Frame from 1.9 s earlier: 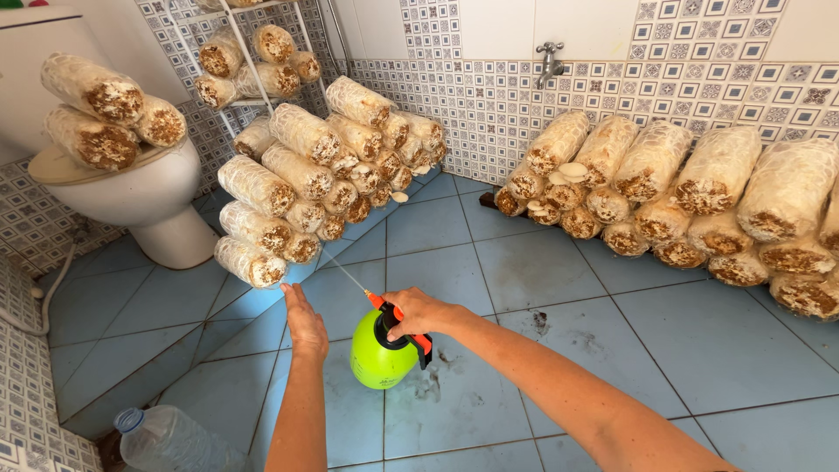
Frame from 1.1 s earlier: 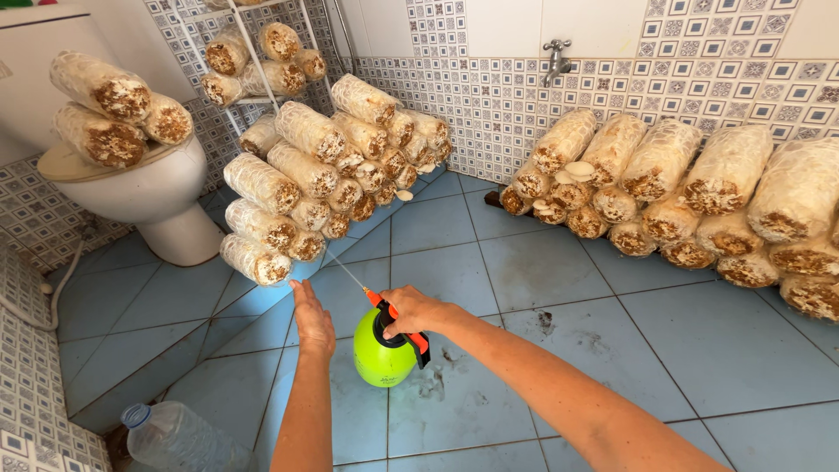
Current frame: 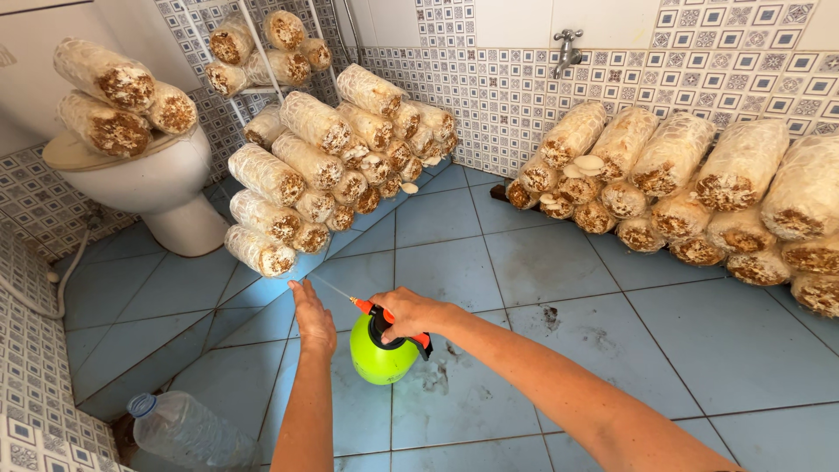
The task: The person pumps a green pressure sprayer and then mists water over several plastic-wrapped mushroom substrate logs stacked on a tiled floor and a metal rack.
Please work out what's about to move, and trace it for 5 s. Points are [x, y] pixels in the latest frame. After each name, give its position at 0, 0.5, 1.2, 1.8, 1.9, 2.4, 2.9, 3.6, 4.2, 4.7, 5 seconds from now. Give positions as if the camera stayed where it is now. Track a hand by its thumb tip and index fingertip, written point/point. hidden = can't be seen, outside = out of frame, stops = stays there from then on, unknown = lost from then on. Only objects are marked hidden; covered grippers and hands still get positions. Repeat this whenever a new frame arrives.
right hand: [385, 343]/[370, 303] [390, 339]/[378, 300] [393, 343]/[379, 302] [411, 344]/[399, 303] stops

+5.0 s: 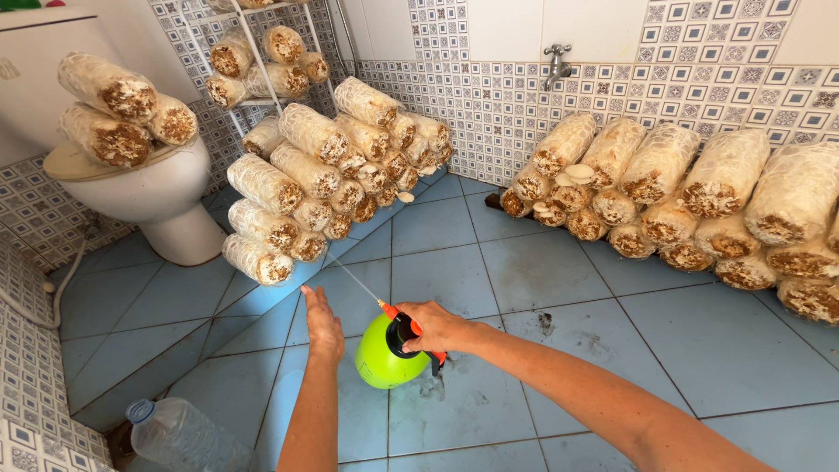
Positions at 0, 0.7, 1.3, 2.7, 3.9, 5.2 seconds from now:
green pressure sprayer: [392, 347] [397, 344] [392, 343] [451, 330] [458, 333] [450, 328]
right hand: [405, 351]/[393, 310] [403, 344]/[404, 306] [395, 342]/[399, 310] [449, 310]/[446, 270] [465, 332]/[459, 285] [455, 326]/[455, 281]

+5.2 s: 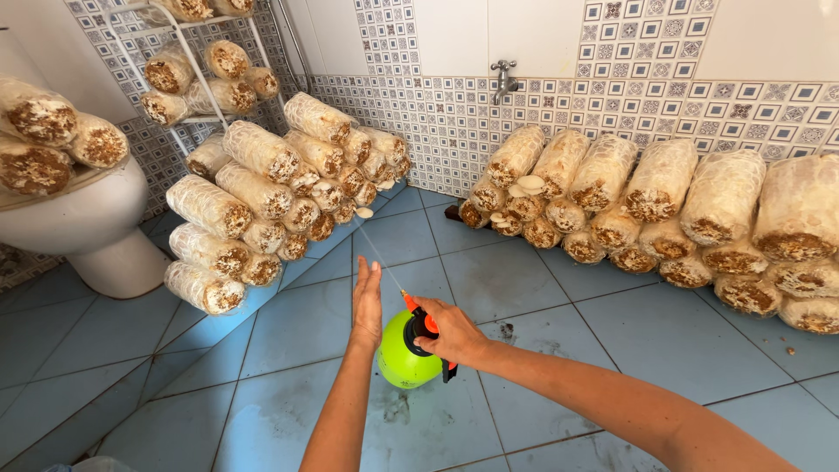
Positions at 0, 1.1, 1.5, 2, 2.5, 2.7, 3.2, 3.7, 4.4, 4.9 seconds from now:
left hand: [375, 263]/[361, 259] [363, 267]/[358, 262] [365, 265]/[361, 262] [365, 267]/[365, 263] [358, 267]/[355, 261] [356, 264]/[354, 257] [366, 263]/[366, 257] [403, 337]/[411, 317] [403, 309]/[402, 311] [394, 308]/[393, 315]
right hand: [418, 344]/[415, 297] [415, 343]/[409, 297] [411, 340]/[407, 295] [411, 341]/[406, 295] [413, 344]/[406, 297] [414, 344]/[408, 297] [412, 345]/[404, 298] [410, 341]/[400, 296] [402, 312]/[406, 300] [394, 277]/[395, 289]

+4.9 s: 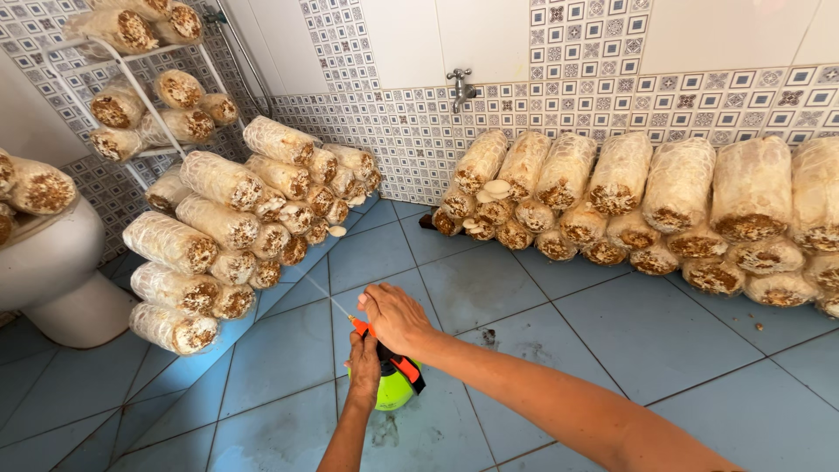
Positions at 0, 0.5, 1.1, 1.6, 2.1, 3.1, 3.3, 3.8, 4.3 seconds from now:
green pressure sprayer: [389, 371] [387, 368] [382, 368] [387, 365] [385, 362] [392, 372] [395, 375] [391, 361] [371, 322]
left hand: [372, 328]/[372, 334] [375, 328]/[382, 332] [369, 325]/[374, 329] [379, 324]/[384, 331] [379, 322]/[387, 330] [386, 341]/[395, 348] [388, 347]/[399, 352] [375, 314]/[381, 325] [350, 257]/[353, 268]
right hand: [366, 298]/[369, 309] [379, 316]/[392, 321] [369, 284]/[377, 304] [386, 300]/[391, 321] [403, 350]/[396, 366] [408, 374]/[400, 389] [412, 380]/[402, 394] [403, 358]/[390, 360] [376, 309]/[370, 306]

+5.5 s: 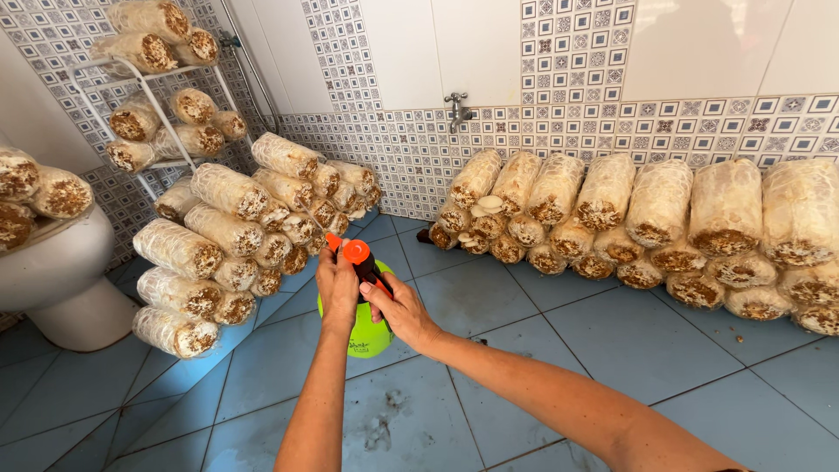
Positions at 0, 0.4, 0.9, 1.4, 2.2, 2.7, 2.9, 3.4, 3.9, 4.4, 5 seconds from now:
green pressure sprayer: [359, 305] [359, 304] [362, 302] [366, 285] [361, 283] [361, 284] [361, 284] [367, 293] [368, 295] [366, 293] [364, 283]
left hand: [346, 241]/[350, 249] [347, 240]/[351, 248] [350, 240]/[354, 245] [355, 218]/[361, 225] [348, 223]/[353, 218] [347, 225]/[353, 222] [348, 227]/[353, 224] [353, 232]/[359, 238] [352, 236]/[358, 241] [351, 236]/[358, 240] [347, 230]/[354, 227]
right hand: [364, 287]/[367, 297] [365, 286]/[368, 297] [366, 284]/[371, 297] [369, 266]/[371, 275] [363, 264]/[366, 273] [362, 266]/[366, 276] stops

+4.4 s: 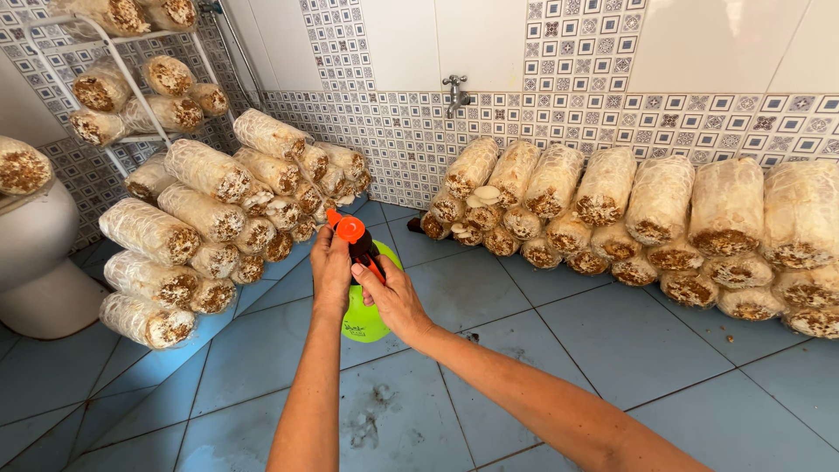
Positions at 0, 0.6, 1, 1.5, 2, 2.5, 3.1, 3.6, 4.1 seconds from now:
green pressure sprayer: [361, 288] [359, 278] [357, 280] [362, 302] [375, 339] [399, 379] [403, 380] stops
left hand: [345, 226]/[352, 229] [341, 219]/[347, 216] [340, 224]/[346, 218] [344, 241]/[350, 243] [356, 271]/[359, 275] [377, 320]/[377, 319] [383, 326]/[339, 312] [383, 330]/[358, 307] [384, 328]/[360, 304]
right hand: [357, 267]/[359, 273] [353, 265]/[360, 276] [352, 267]/[360, 278] [362, 272]/[365, 287] [379, 283]/[381, 310] [390, 305]/[405, 344] [358, 306]/[365, 300] [344, 274]/[356, 273] [342, 252]/[357, 263]

